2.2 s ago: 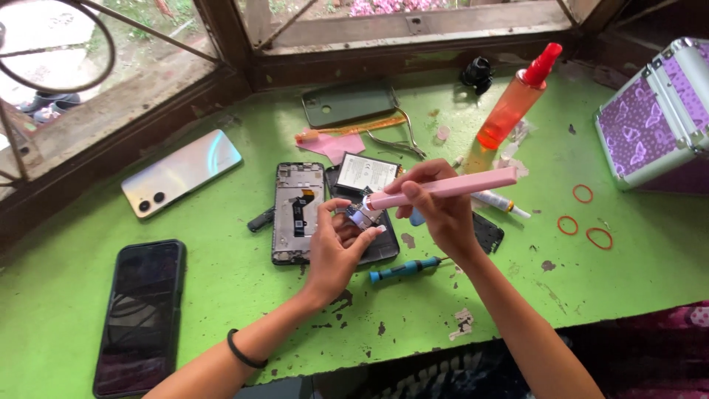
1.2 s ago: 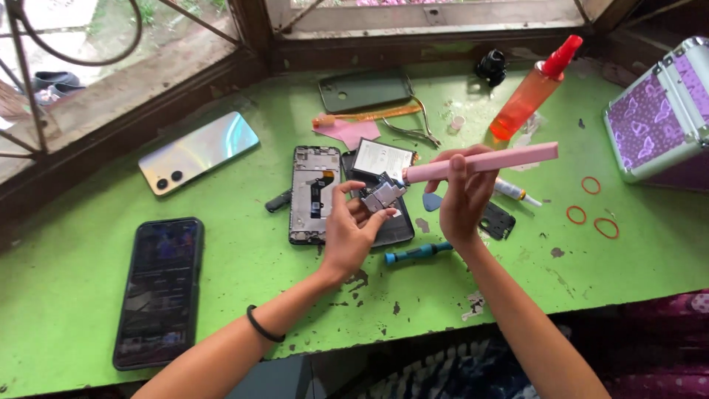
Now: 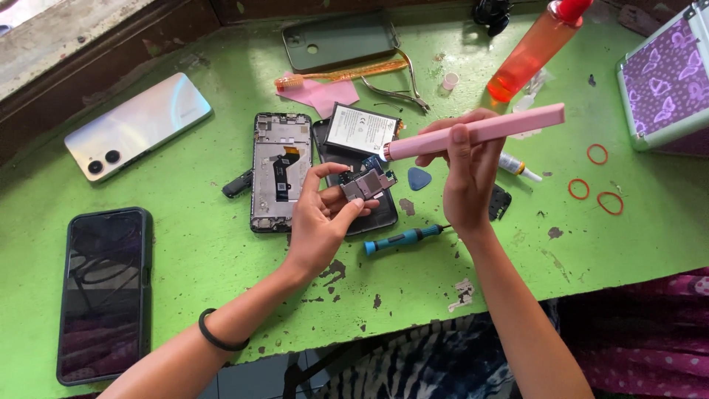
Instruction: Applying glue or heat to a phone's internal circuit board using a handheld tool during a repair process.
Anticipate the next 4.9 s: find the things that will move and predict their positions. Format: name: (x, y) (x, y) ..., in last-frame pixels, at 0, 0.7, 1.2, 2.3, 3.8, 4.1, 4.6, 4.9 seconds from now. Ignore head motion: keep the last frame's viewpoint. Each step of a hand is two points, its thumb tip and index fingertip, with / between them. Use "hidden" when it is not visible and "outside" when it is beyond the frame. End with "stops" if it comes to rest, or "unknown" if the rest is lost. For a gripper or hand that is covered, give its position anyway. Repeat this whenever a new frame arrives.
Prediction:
right hand: (465, 129)/(459, 125) (447, 134)/(445, 127) (445, 136)/(445, 129) (448, 142)/(448, 132) (451, 136)/(450, 127) (454, 135)/(454, 131) (458, 132)/(456, 131) (453, 137)/(451, 131)

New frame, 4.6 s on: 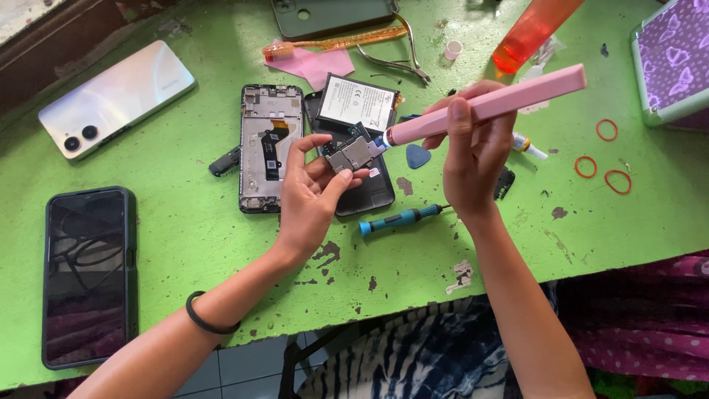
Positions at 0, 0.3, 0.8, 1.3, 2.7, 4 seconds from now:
pink pen-shaped light tool: (484, 107) (478, 108) (474, 110) (469, 110) (460, 113) (462, 117)
right hand: (462, 102)/(459, 101) (456, 107)/(454, 102) (450, 111)/(449, 103) (442, 109)/(445, 101) (432, 116)/(435, 107) (437, 121)/(437, 109)

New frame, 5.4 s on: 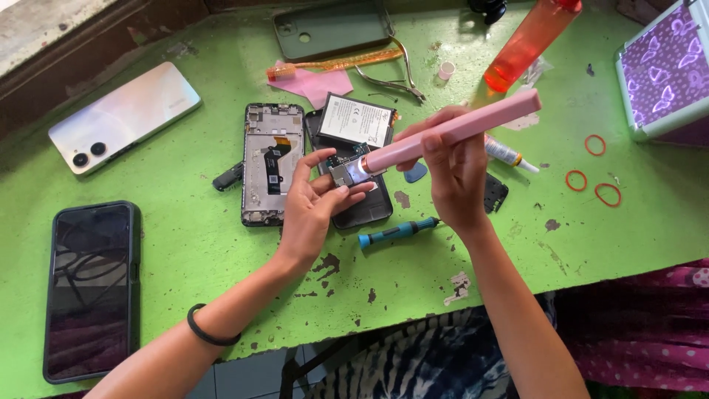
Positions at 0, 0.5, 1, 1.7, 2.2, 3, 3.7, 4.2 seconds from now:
pink pen-shaped light tool: (450, 133) (452, 134) (450, 134) (481, 126) (482, 127) (484, 123) (475, 123) (469, 125)
phone circuit board: (351, 170) (352, 172) (354, 172) (357, 174) (358, 174) (360, 176) stops
left hand: (344, 191)/(333, 151) (338, 194)/(335, 152) (339, 188)/(336, 153) (336, 190)/(336, 157) (336, 189)/(336, 157) (337, 190)/(336, 158) (343, 194)/(338, 157) (344, 194)/(347, 161)
right hand: (431, 137)/(428, 128) (434, 137)/(430, 128) (432, 139)/(428, 127) (467, 122)/(460, 118) (464, 124)/(458, 118) (464, 121)/(465, 110) (460, 122)/(456, 111) (454, 126)/(450, 113)

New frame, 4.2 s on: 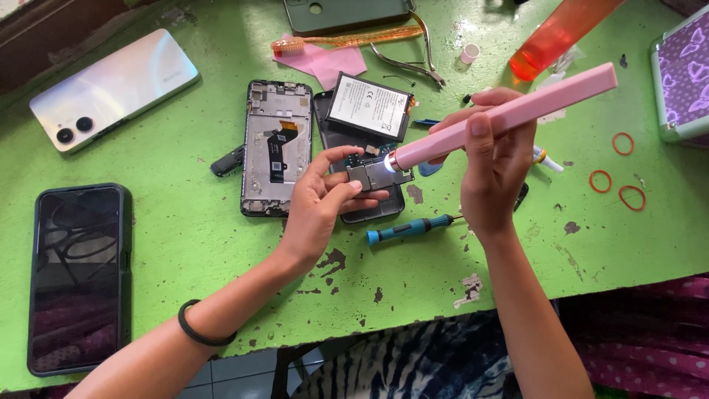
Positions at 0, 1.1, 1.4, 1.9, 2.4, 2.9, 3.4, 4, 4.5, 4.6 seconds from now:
pink pen-shaped light tool: (502, 119) (516, 117) (527, 113) (509, 116) (501, 119) (503, 117) (506, 121) (527, 127) stops
phone circuit board: (377, 172) (373, 161) (370, 149) (369, 151) (368, 151) (369, 154) (373, 157) (376, 161) stops
left hand: (354, 186)/(359, 150) (351, 160)/(362, 149) (364, 178)/(324, 114) (354, 172)/(338, 126) (355, 178)/(339, 129) (358, 179)/(344, 135) (355, 186)/(349, 139) (361, 193)/(361, 146) stops
right hand: (485, 119)/(480, 103) (510, 116)/(501, 102) (519, 109)/(512, 92) (498, 114)/(490, 101) (492, 118)/(478, 107) (494, 119)/(481, 106) (489, 125)/(484, 111) (494, 125)/(495, 112) (503, 124)/(503, 111) (502, 125)/(504, 111)

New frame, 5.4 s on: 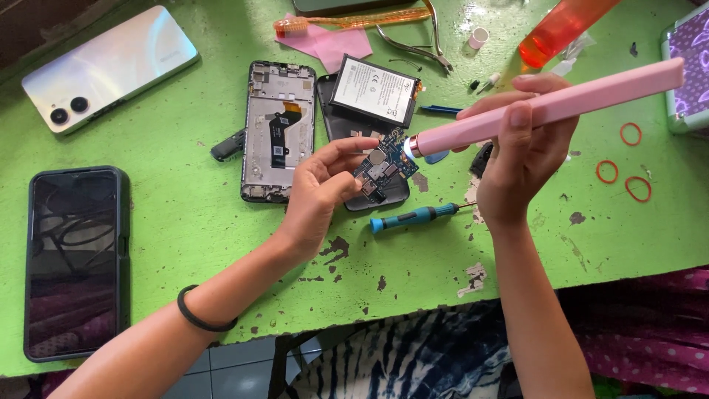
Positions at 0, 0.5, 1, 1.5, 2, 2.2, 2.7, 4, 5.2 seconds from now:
pink pen-shaped light tool: (545, 110) (560, 109) (554, 111) (556, 112) (557, 109) (546, 110) (523, 114) (539, 105) (519, 104)
phone circuit board: (383, 164) (385, 167) (384, 169) (388, 174) (387, 174) (387, 174) (383, 185) stops
left hand: (357, 184)/(374, 146) (357, 180)/(375, 147) (378, 173)/(377, 151) (382, 176)/(380, 156) (382, 176)/(379, 158) (383, 178)/(380, 156) (378, 176)/(379, 163) (379, 178)/(381, 165) (370, 175)/(382, 158)
right hand: (519, 109)/(515, 92) (534, 107)/(534, 87) (529, 112)/(525, 95) (523, 111)/(522, 95) (530, 106)/(529, 90) (513, 110)/(512, 93) (492, 121)/(489, 104) (504, 108)/(502, 90) (481, 111)/(484, 94)

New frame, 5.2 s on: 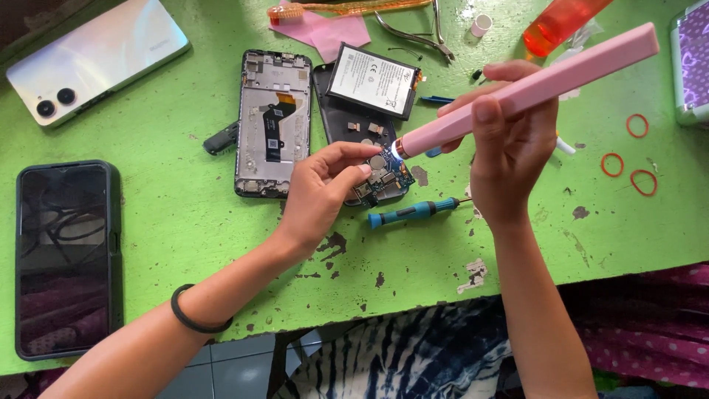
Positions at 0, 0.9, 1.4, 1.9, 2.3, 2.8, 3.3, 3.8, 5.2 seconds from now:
pink pen-shaped light tool: (525, 94) (542, 95) (536, 95) (528, 95) (530, 97) (541, 94) (539, 92) (523, 92) (481, 69)
right hand: (484, 102)/(488, 84) (497, 100)/(503, 76) (497, 101)/(494, 84) (487, 103)/(488, 82) (493, 105)/(487, 86) (496, 102)/(497, 78) (499, 101)/(497, 78) (486, 104)/(481, 78) (482, 83)/(462, 57)

